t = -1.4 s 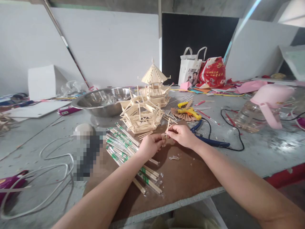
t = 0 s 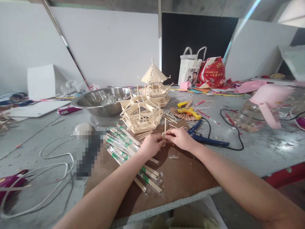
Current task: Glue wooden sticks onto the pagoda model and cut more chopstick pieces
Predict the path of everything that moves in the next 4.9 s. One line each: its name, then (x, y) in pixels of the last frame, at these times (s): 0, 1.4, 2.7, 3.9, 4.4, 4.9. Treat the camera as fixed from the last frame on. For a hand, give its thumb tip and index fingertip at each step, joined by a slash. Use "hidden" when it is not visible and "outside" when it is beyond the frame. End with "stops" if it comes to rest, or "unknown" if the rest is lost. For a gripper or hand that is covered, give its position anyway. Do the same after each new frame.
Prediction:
medium wooden chopstick piece: (165, 128) (163, 136) (168, 130) (167, 134) (166, 134) (167, 131)
left hand: (167, 141)/(166, 146) (166, 140)/(166, 145) (168, 143)/(167, 148) (162, 139)/(160, 143) (153, 134)/(153, 132) (166, 143)/(166, 148)
right hand: (166, 137)/(164, 138) (172, 138)/(159, 127) (166, 136)/(165, 136) (165, 138)/(165, 139) stops

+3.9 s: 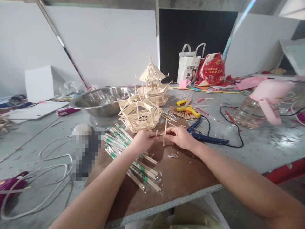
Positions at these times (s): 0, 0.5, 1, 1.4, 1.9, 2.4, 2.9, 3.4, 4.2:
blue cutting pliers: (200, 134) (200, 134) (200, 134) (200, 134) (200, 134) (190, 134) (179, 141) (171, 144) (170, 143)
medium wooden chopstick piece: (165, 133) (165, 133) (166, 130) (165, 130) (163, 128) (163, 126) (165, 127) (168, 128) (168, 128)
left hand: (160, 138)/(159, 142) (151, 133)/(152, 132) (165, 142)/(165, 147) (167, 141)/(166, 146) (166, 141)/(165, 147) (160, 139)/(159, 147) (159, 140)/(160, 145) (160, 141)/(161, 145) (161, 142)/(160, 147)
right hand: (164, 137)/(164, 138) (164, 137)/(164, 138) (164, 137)/(164, 139) (172, 132)/(169, 126) (209, 142)/(191, 126) (201, 141)/(198, 134) (190, 147)/(187, 139) (185, 150)/(184, 144) (184, 148)/(185, 146)

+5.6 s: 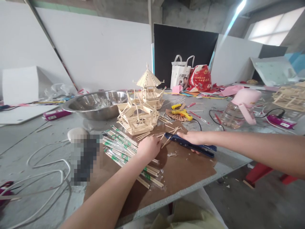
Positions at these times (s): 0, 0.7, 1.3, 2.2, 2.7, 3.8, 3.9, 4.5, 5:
blue cutting pliers: (185, 142) (186, 142) (186, 143) (182, 132) (192, 129) stops
medium wooden chopstick piece: (169, 139) (171, 135) (163, 137) (153, 128) (148, 126) (160, 137) stops
long wooden chopstick: (169, 131) (169, 131) (169, 131) (169, 131) (159, 134) (173, 115) (173, 115) (167, 115) (165, 118)
left hand: (160, 142)/(159, 146) (167, 141)/(165, 144) (162, 141)/(161, 146) (154, 133)/(155, 138) (151, 129)/(151, 133) (162, 138)/(163, 142) (162, 139)/(162, 143) (161, 142)/(161, 145) (160, 140)/(159, 144)
right hand: (177, 132)/(187, 147) (177, 133)/(187, 147) (178, 134)/(188, 150) (178, 132)/(177, 128) (163, 134)/(162, 136) (167, 123)/(167, 126) (167, 122)/(167, 126) (162, 130)/(161, 133) (161, 134)/(160, 136)

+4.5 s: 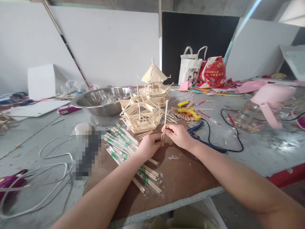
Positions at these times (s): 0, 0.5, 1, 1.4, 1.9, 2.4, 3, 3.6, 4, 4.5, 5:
blue cutting pliers: (198, 135) (198, 135) (198, 135) (198, 135) (198, 135) (198, 135) (198, 135) (188, 138) (183, 141) (176, 146) (176, 146)
right hand: (163, 131)/(162, 134) (162, 135)/(161, 137) (163, 134)/(162, 136) (162, 136)/(160, 138) (161, 136)/(159, 137) (204, 152)/(189, 124) (209, 152)/(192, 124) (206, 143)/(195, 129) (199, 147)/(191, 135) (191, 150)/(186, 138) (189, 150)/(187, 143)

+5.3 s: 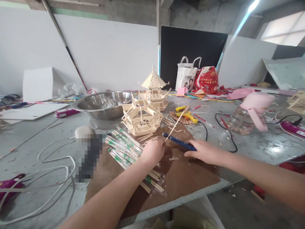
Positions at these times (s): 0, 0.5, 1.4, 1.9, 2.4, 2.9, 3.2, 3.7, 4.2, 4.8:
blue cutting pliers: (182, 143) (186, 145) (187, 145) (187, 146) (187, 146) (186, 146) (186, 146) (186, 144) (185, 143) (183, 142)
long wooden chopstick: (175, 125) (175, 134) (174, 133) (174, 133) (175, 132) (174, 132) (174, 131) stops
right hand: (185, 154)/(190, 151) (183, 137)/(197, 153) (183, 138)/(194, 153) (184, 138)/(195, 156) (184, 137)/(192, 154) (182, 137)/(192, 147) (183, 138)/(194, 146) (181, 134)/(189, 143) (183, 135)/(186, 131) (182, 134)/(183, 131)

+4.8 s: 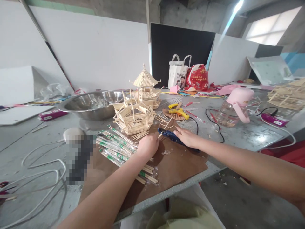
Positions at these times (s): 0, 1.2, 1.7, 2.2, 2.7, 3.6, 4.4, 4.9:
blue cutting pliers: (173, 137) (174, 139) (173, 139) (172, 138) (170, 139) (171, 131) stops
long wooden chopstick: (166, 127) (166, 128) (165, 126) (163, 126) (163, 126) (167, 116) (173, 120) (174, 119)
right hand: (174, 131)/(176, 127) (179, 147)/(180, 145) (178, 150)/(182, 150) (170, 131)/(181, 150) (169, 132)/(181, 149) (181, 140)/(173, 129) (178, 140)/(172, 127) (178, 139)/(172, 126)

